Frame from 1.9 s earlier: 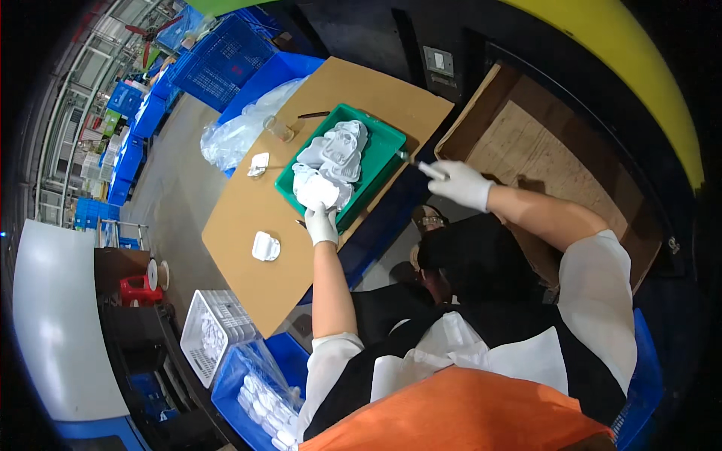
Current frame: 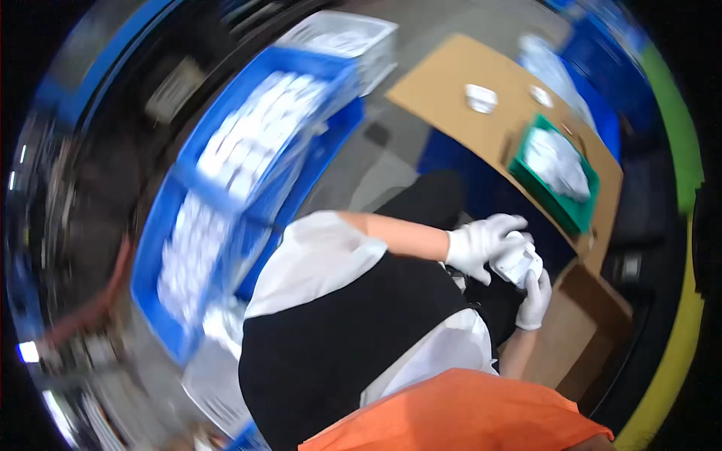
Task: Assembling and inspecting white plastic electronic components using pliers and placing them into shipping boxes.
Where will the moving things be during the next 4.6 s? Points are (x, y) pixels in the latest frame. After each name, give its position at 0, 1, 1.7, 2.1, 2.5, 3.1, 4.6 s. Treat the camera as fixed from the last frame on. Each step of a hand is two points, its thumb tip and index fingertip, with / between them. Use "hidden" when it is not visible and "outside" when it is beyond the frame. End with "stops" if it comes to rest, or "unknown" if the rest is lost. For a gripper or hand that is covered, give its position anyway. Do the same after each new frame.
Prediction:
white plastic component: (516, 260) (187, 230) (182, 251) (179, 250) (179, 250) hidden hidden
left hand: (487, 268)/(520, 229) (204, 224)/(193, 222) (191, 258)/(181, 254) (189, 253)/(178, 256) (199, 250)/(192, 251) (266, 215)/(263, 204) (321, 202)/(331, 184)
right hand: (532, 269)/(530, 262) (460, 175)/(458, 171) (539, 226)/(541, 224) (538, 245)/(540, 243) (510, 240)/(512, 237) (498, 246)/(500, 243) (507, 397)/(512, 389)

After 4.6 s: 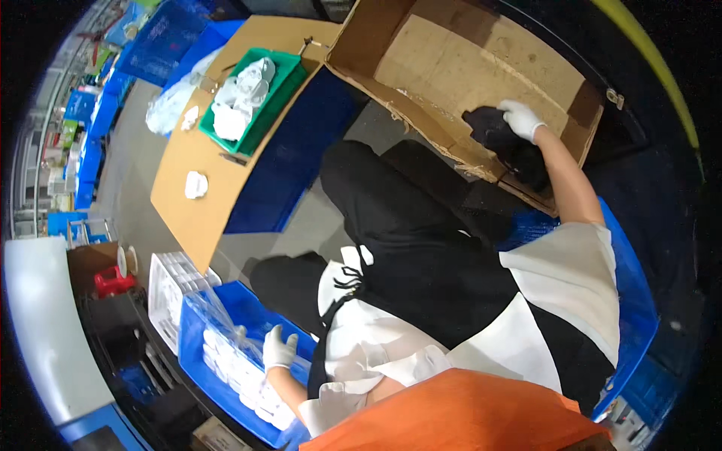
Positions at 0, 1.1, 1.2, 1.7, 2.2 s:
black bag with strap: (505, 142) (258, 211) (249, 210) (79, 301) (42, 349)
left hand: (295, 336)/(280, 325) (279, 232)/(273, 222) (273, 247)/(268, 244) (123, 380)/(122, 372) unknown
right hand: (507, 117)/(499, 110) (244, 188)/(247, 198) (230, 187)/(235, 197) (105, 247)/(112, 249) (79, 300)/(82, 299)

